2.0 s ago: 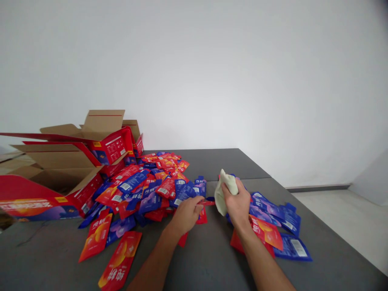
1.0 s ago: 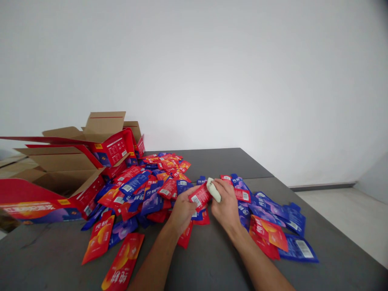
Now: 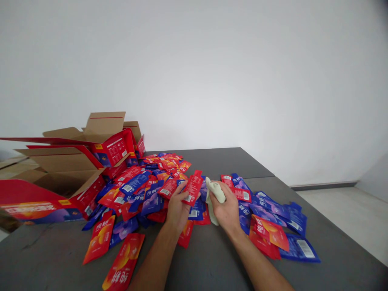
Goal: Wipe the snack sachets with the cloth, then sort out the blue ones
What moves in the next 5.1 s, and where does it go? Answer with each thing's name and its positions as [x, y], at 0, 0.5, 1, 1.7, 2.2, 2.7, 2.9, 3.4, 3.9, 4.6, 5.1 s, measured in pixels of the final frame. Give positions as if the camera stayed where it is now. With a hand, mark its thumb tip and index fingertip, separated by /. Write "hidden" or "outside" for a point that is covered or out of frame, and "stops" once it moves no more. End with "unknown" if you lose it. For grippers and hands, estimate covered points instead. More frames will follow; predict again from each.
pale cloth: [214, 196] [198, 203] [196, 206] [234, 189] [242, 185] [238, 179] [225, 185] [202, 200] [208, 194] [209, 195] [198, 203]
red snack sachet: [193, 188] [198, 187] [193, 184] [180, 193] stops
red snack sachet: [241, 195] [241, 195] [241, 195] [239, 192] [238, 190] [227, 181] [212, 189] [199, 195] [200, 202] [193, 195] [195, 193]
left hand: [191, 193]/[188, 180] [193, 189]/[197, 186] [191, 189]/[192, 182] [214, 195]/[216, 189] [238, 199]/[236, 192] [220, 191]/[223, 188] [214, 198]/[210, 180] [198, 214]/[197, 181] [200, 219]/[203, 184] [191, 192]/[184, 179] [192, 187]/[197, 188]
right hand: [211, 191]/[209, 184] [201, 205]/[192, 195] [202, 211]/[189, 202] [239, 197]/[234, 191] [245, 192]/[241, 186] [237, 183]/[234, 175] [226, 187]/[220, 179] [207, 207]/[195, 195] [212, 200]/[201, 188] [209, 197]/[203, 188] [202, 205]/[193, 194]

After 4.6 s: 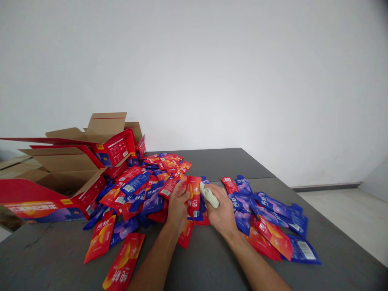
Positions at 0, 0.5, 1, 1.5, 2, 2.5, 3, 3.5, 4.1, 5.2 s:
pale cloth: [209, 196] [198, 203] [194, 212] [228, 193] [243, 189] [238, 188] [236, 187] [235, 185] [210, 192] [196, 205]
red snack sachet: [193, 196] [195, 193] [191, 189] [186, 185] [184, 192] [184, 192] [184, 192] [184, 192] [184, 192] hidden
red snack sachet: [229, 185] [229, 185] [229, 185] [229, 185] [230, 182] [226, 185] [226, 187] [227, 178] [203, 199] hidden
left hand: [192, 192]/[185, 179] [192, 187]/[198, 188] [189, 190]/[192, 182] [195, 193]/[195, 187] [236, 191]/[235, 188] [224, 189]/[227, 190] [220, 184]/[218, 185] [222, 180]/[222, 181] [201, 208]/[204, 185] unknown
right hand: [209, 197]/[203, 188] [203, 205]/[193, 195] [198, 216]/[186, 210] [233, 200]/[226, 191] [245, 194]/[243, 190] [242, 195]/[237, 188] [238, 192]/[233, 186] [238, 191]/[232, 185] [214, 198]/[204, 185] [199, 208]/[190, 198]

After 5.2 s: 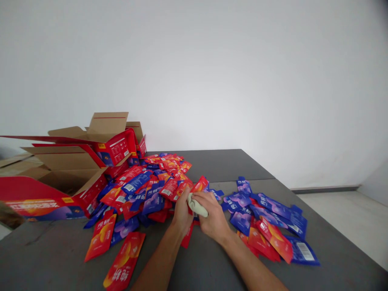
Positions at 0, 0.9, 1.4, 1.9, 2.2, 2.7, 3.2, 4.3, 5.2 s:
pale cloth: [196, 205] [207, 197] [242, 201] [243, 197] [217, 189] [198, 201] [196, 209] [203, 199] [224, 193]
blue snack sachet: [237, 202] [237, 202] [235, 206] [217, 200] [206, 197] [200, 194] hidden [196, 203] [190, 188]
right hand: [200, 208]/[191, 198] [214, 204]/[205, 198] [247, 208]/[239, 201] [244, 200]/[238, 194] [222, 194]/[214, 185] [206, 207]/[194, 195] [203, 213]/[190, 203] [209, 204]/[199, 193] [233, 201]/[223, 192]

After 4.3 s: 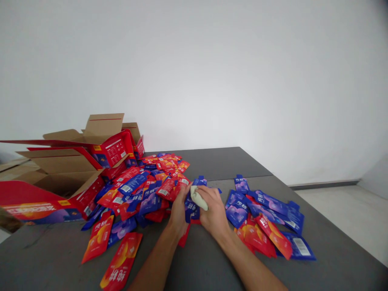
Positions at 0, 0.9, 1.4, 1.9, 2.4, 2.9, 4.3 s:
pale cloth: [198, 197] [221, 191] [241, 188] [236, 183] [211, 190] [204, 194] [206, 196]
blue snack sachet: [192, 202] [187, 187] [192, 205] hidden hidden hidden hidden
blue snack sachet: [236, 209] [235, 209] [235, 208] [219, 204] [200, 198] [197, 205] [190, 198]
blue snack sachet: hidden hidden [227, 230] [215, 225] stops
left hand: [189, 186]/[197, 183] [190, 195]/[190, 184] [242, 211]/[235, 198] unknown
right hand: [204, 203]/[194, 192] [229, 199]/[220, 190] [245, 194]/[240, 187] [237, 185]/[232, 180] [214, 193]/[207, 188] [207, 199]/[198, 187] [204, 198]/[198, 190]

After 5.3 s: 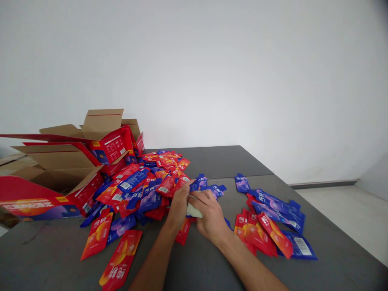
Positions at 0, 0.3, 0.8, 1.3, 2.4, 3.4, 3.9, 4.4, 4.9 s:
pale cloth: [193, 210] [201, 205] [219, 197] [218, 198] [213, 192] [205, 195] [200, 205] [213, 199] [202, 199]
blue snack sachet: [193, 195] [194, 194] [172, 210] [178, 235] stops
blue snack sachet: hidden hidden [207, 196] [206, 197] [200, 194] [199, 194] [195, 190] [196, 197] [195, 196]
right hand: [200, 211]/[185, 198] [206, 207]/[192, 199] [218, 196]/[215, 193] [217, 197]/[213, 193] [211, 191]/[208, 184] [207, 200]/[198, 193] [205, 209]/[194, 205] [209, 191]/[207, 186] [203, 200]/[196, 193]

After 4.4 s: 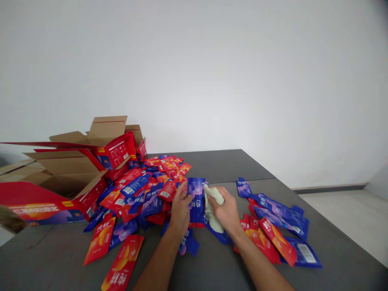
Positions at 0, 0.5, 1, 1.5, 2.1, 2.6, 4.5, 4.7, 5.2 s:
pale cloth: [213, 204] [202, 203] [203, 203] [195, 217] [208, 206] [241, 210] hidden [237, 202] [230, 198]
blue snack sachet: [196, 201] [195, 201] [195, 201] [195, 195] [183, 191] [194, 207] [194, 207] [194, 207] hidden
red snack sachet: hidden hidden hidden hidden hidden hidden [222, 201] [227, 202] [208, 193]
left hand: [196, 195]/[189, 182] [192, 191]/[192, 183] [193, 192]/[198, 184] [189, 189]/[196, 183] [187, 195]/[188, 185] [229, 222]/[231, 202] [221, 206]/[227, 197] [225, 208]/[234, 203] [200, 189]/[203, 194]
right hand: [210, 195]/[207, 190] [203, 204]/[196, 197] [207, 207]/[196, 196] [197, 223]/[185, 219] [211, 209]/[203, 205] [243, 212]/[236, 206] unknown

